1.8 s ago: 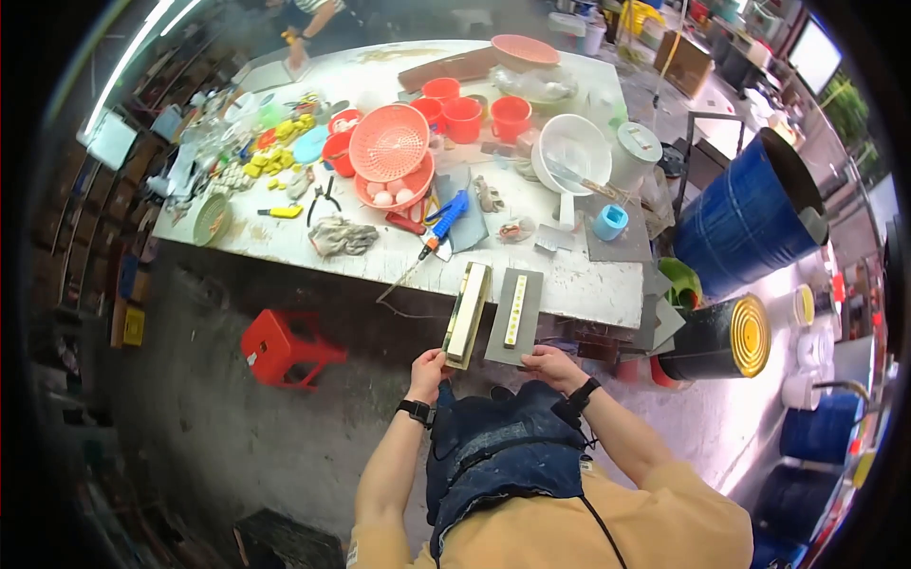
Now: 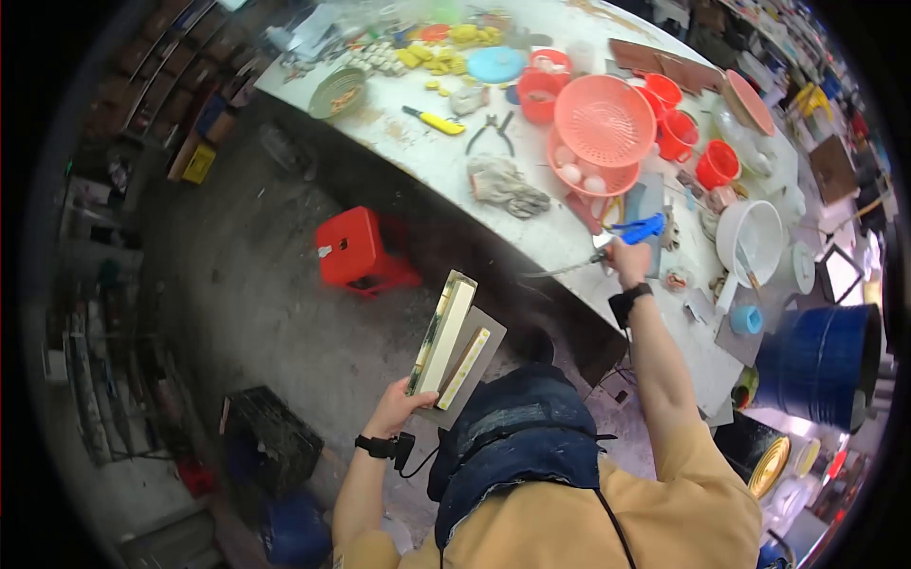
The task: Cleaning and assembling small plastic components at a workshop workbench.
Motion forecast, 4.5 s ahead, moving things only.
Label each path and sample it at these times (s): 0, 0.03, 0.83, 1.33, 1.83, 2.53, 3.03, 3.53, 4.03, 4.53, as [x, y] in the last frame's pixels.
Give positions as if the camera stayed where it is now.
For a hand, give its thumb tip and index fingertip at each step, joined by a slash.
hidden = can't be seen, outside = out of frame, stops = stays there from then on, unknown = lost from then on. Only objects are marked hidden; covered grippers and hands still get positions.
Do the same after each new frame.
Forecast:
cream bar on olive base plate: [443, 333] [439, 333] [349, 351] [329, 357] [328, 302] [384, 160] [431, 119] [444, 113] stops
grey plate with yellow-dotted strip: [465, 367] [463, 366] [361, 371] [353, 362] [354, 318] [395, 191] [426, 145] [435, 140] [430, 146] [426, 155]
blue air blow gun: [638, 230] [643, 232] [372, 371] [360, 386] [668, 286] [679, 266] [674, 257] stops
left hand: [442, 389]/[443, 378] [436, 391]/[438, 380] [348, 386]/[348, 379] [328, 372]/[346, 371] [328, 327]/[345, 325] [357, 192]/[371, 193] [399, 132]/[403, 142] [415, 118]/[419, 113] [400, 155]/[403, 146] [400, 153]/[399, 145]
right hand: [627, 238]/[626, 248] [628, 239]/[629, 248] [391, 387]/[414, 383] [383, 396]/[402, 399] [641, 285]/[644, 290] [661, 283]/[678, 293] [543, 219]/[555, 211] [455, 163]/[465, 161] [454, 146]/[458, 131] [447, 155]/[456, 149]

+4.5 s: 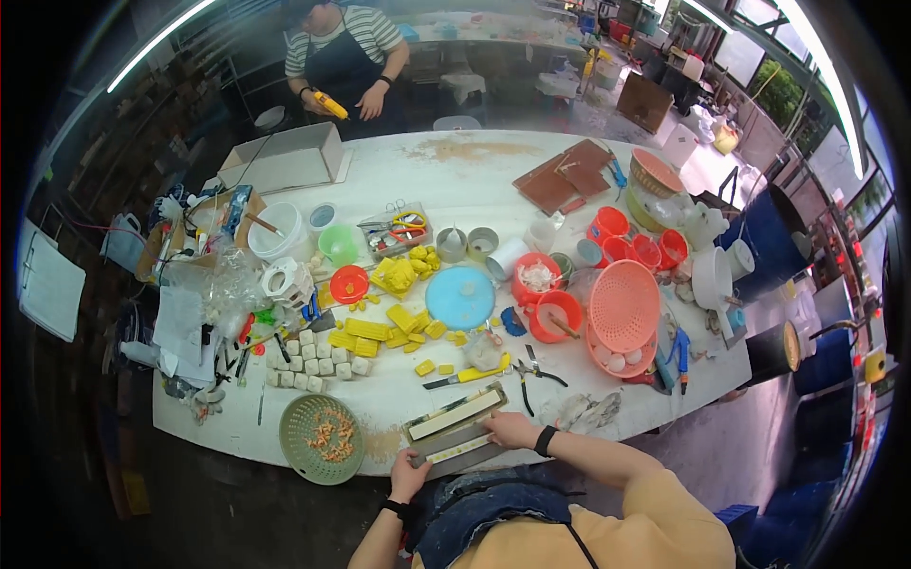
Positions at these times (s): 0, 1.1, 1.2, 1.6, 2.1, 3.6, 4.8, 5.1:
grey plate with yellow-dotted strip: [460, 450] [468, 454] [468, 453] [475, 460] [527, 480] [571, 505] [561, 485] [561, 489]
wooden-handled paintbrush: [564, 326] [565, 322] [567, 320] [588, 347] [598, 486] [607, 504] [592, 520] [606, 509]
left hand: [432, 465]/[415, 456] [423, 474]/[421, 468] [424, 473]/[421, 466] [426, 472]/[423, 463] [485, 486]/[485, 477] [536, 508]/[540, 501] [524, 493]/[519, 491] [515, 503]/[513, 502]
right hand: [488, 438]/[485, 426] [569, 316]/[570, 313] [574, 315]/[574, 312] [613, 343]/[609, 341] [616, 485]/[614, 480] [628, 499]/[624, 500] [595, 531]/[603, 526] [616, 517]/[621, 513]

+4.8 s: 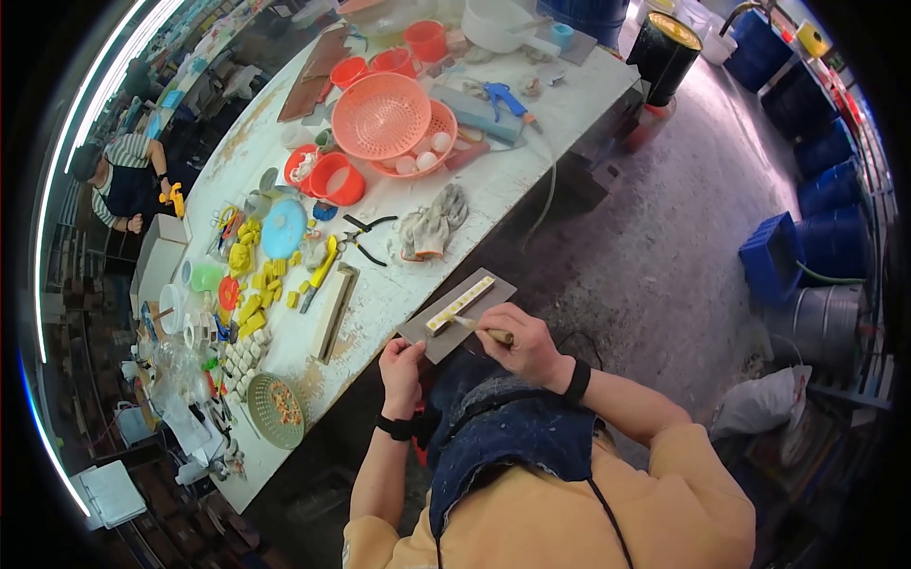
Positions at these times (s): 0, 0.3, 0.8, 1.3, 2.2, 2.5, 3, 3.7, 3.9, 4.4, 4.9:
grey plate with yellow-dotted strip: [458, 309] [462, 312] [457, 324] [464, 317] [439, 330] [411, 358] [409, 332] [451, 299] [462, 299] [495, 317] [514, 311]
blue air blow gun: [505, 100] [505, 100] [505, 100] [505, 100] [505, 100] [505, 100] [505, 100] [507, 95] [528, 93] [668, 231] [572, 376]
wooden-handled paintbrush: [481, 327] [506, 304] [530, 299] [483, 355] [440, 354] [391, 232] [338, 182] stops
left hand: [420, 340]/[413, 341] [418, 355]/[414, 355] [409, 367]/[408, 360] [419, 361]/[413, 357] [411, 368]/[405, 363] [385, 396]/[379, 391] [370, 369]/[364, 361] [413, 342]/[406, 336] [429, 334]/[424, 327] [469, 332]/[464, 327] [493, 329]/[487, 328]
right hand: [483, 339]/[482, 328] [518, 306]/[521, 299] [536, 299]/[538, 295] [496, 349]/[496, 343] [441, 345]/[441, 339] [400, 229]/[402, 223] [413, 174]/[414, 165] [530, 125]/[531, 113] [559, 128]/[558, 128] [639, 292]/[634, 244] [579, 391]/[594, 393]

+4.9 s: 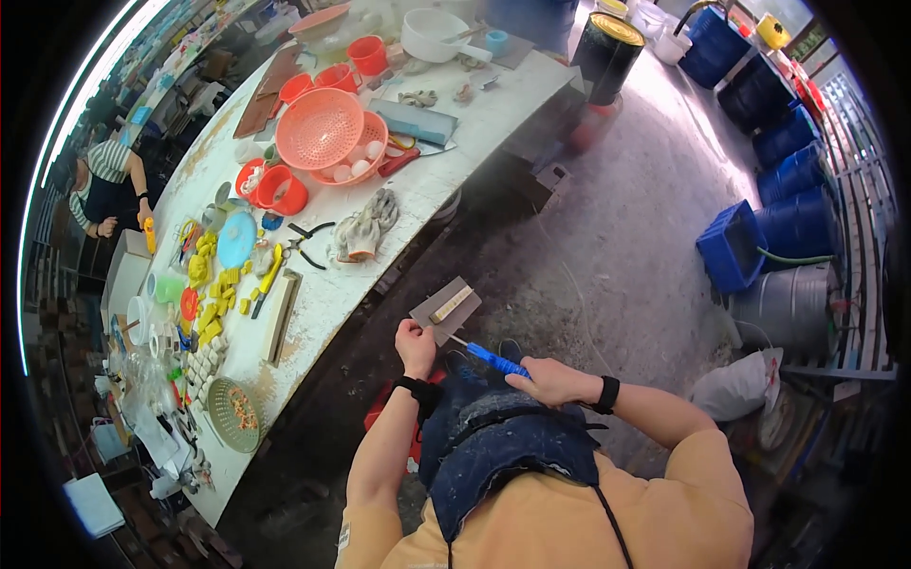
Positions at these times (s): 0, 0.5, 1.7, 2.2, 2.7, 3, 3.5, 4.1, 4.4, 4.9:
grey plate with yellow-dotted strip: [448, 307] [464, 321] [452, 330] [439, 332] [422, 343] [388, 343] [327, 309] [329, 294] stops
blue air blow gun: [495, 361] [512, 358] [521, 319] [498, 354] [479, 352] [485, 328] [513, 207] [433, 108] [451, 103] [427, 107]
left hand: [428, 326]/[422, 325] [436, 338]/[431, 336] [416, 353]/[411, 348] [409, 356]/[403, 353] [398, 368]/[392, 364] [368, 375]/[363, 371] [320, 352]/[318, 347] [309, 361]/[302, 361] [294, 359]/[276, 355] [310, 379]/[297, 377]
right hand: [509, 379]/[528, 381] [524, 371]/[540, 376] [527, 334]/[544, 346] [516, 363]/[533, 361] [495, 363]/[514, 365] [501, 348]/[513, 347] [518, 237]/[524, 234] [454, 117]/[461, 112] [470, 117]/[477, 106] [305, 205]/[292, 191]

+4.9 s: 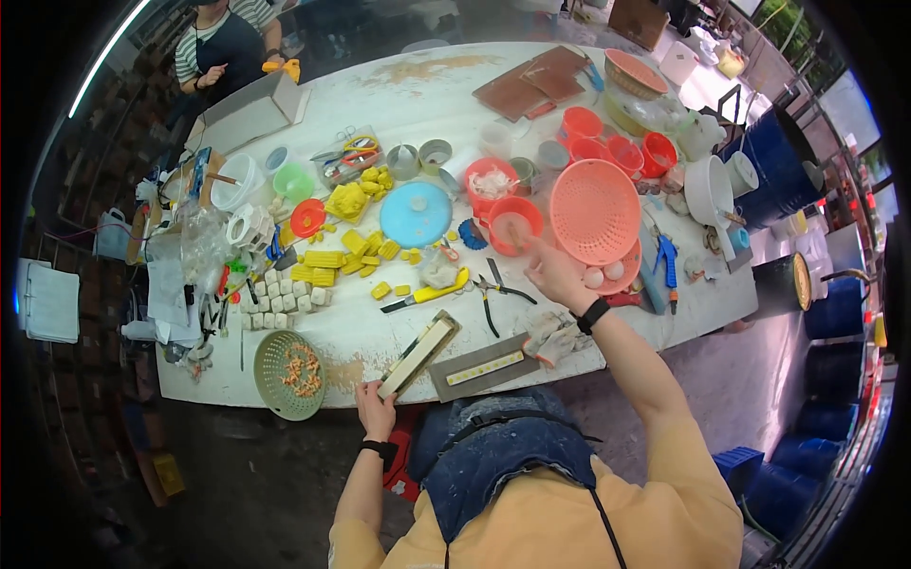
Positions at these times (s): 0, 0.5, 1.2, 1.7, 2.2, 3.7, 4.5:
cream bar on olive base plate: [419, 354] [410, 359] [425, 348] [542, 388] [610, 443] [576, 443] [575, 417]
wooden-handled paintbrush: [515, 236] [521, 224] [526, 231] [630, 394] [645, 455] [594, 432] [597, 450]
left hand: [392, 394]/[380, 383] [376, 402]/[386, 404] [369, 369]/[379, 369] [469, 374]/[478, 378] [554, 422]/[557, 425] [530, 423]/[532, 422] [527, 400]/[529, 406]
right hand: [531, 270]/[527, 243] [521, 223]/[524, 217] [544, 223]/[543, 224] [653, 396]/[649, 392] [649, 453]/[648, 449] [606, 421]/[601, 422] [598, 446]/[603, 445]

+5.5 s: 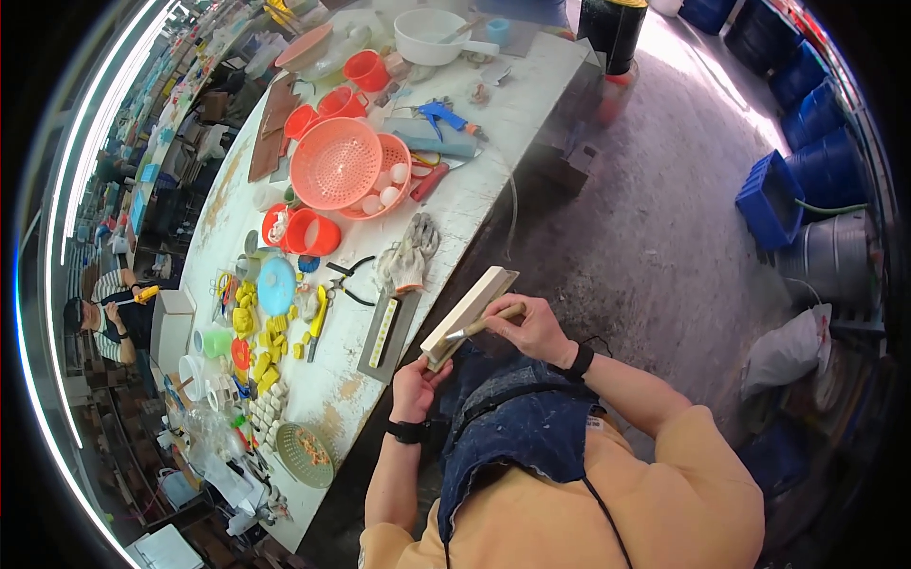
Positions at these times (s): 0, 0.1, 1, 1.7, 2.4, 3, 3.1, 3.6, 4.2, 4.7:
cream bar on olive base plate: [468, 313] [468, 316] [471, 331] [471, 330] [460, 329] [462, 349] [457, 353] [438, 369] [426, 370] [440, 332]
blue air blow gun: [443, 117] [443, 117] [443, 117] [443, 117] [443, 117] [443, 117] [443, 117] [443, 117] [458, 120] [562, 106]
wooden-handled paintbrush: [485, 323] [505, 296] [525, 282] [515, 317] [552, 271] [475, 309] [484, 283] [315, 232] stops
left hand: [422, 353]/[436, 351] [422, 357]/[436, 355] [417, 361]/[431, 361] [420, 366]/[432, 364] [403, 365]/[416, 364] [417, 373]/[424, 372] [413, 381]/[421, 382] [402, 396]/[411, 398] [389, 395]/[398, 406] [400, 356]/[408, 363]
right hand: [496, 315]/[496, 310] [516, 291]/[516, 288] [540, 266]/[542, 268] [526, 304]/[529, 302] [561, 256]/[564, 258] [474, 293]/[479, 292] [480, 268]/[484, 268] [314, 235]/[315, 226] [489, 142]/[496, 131] [552, 145]/[555, 138]

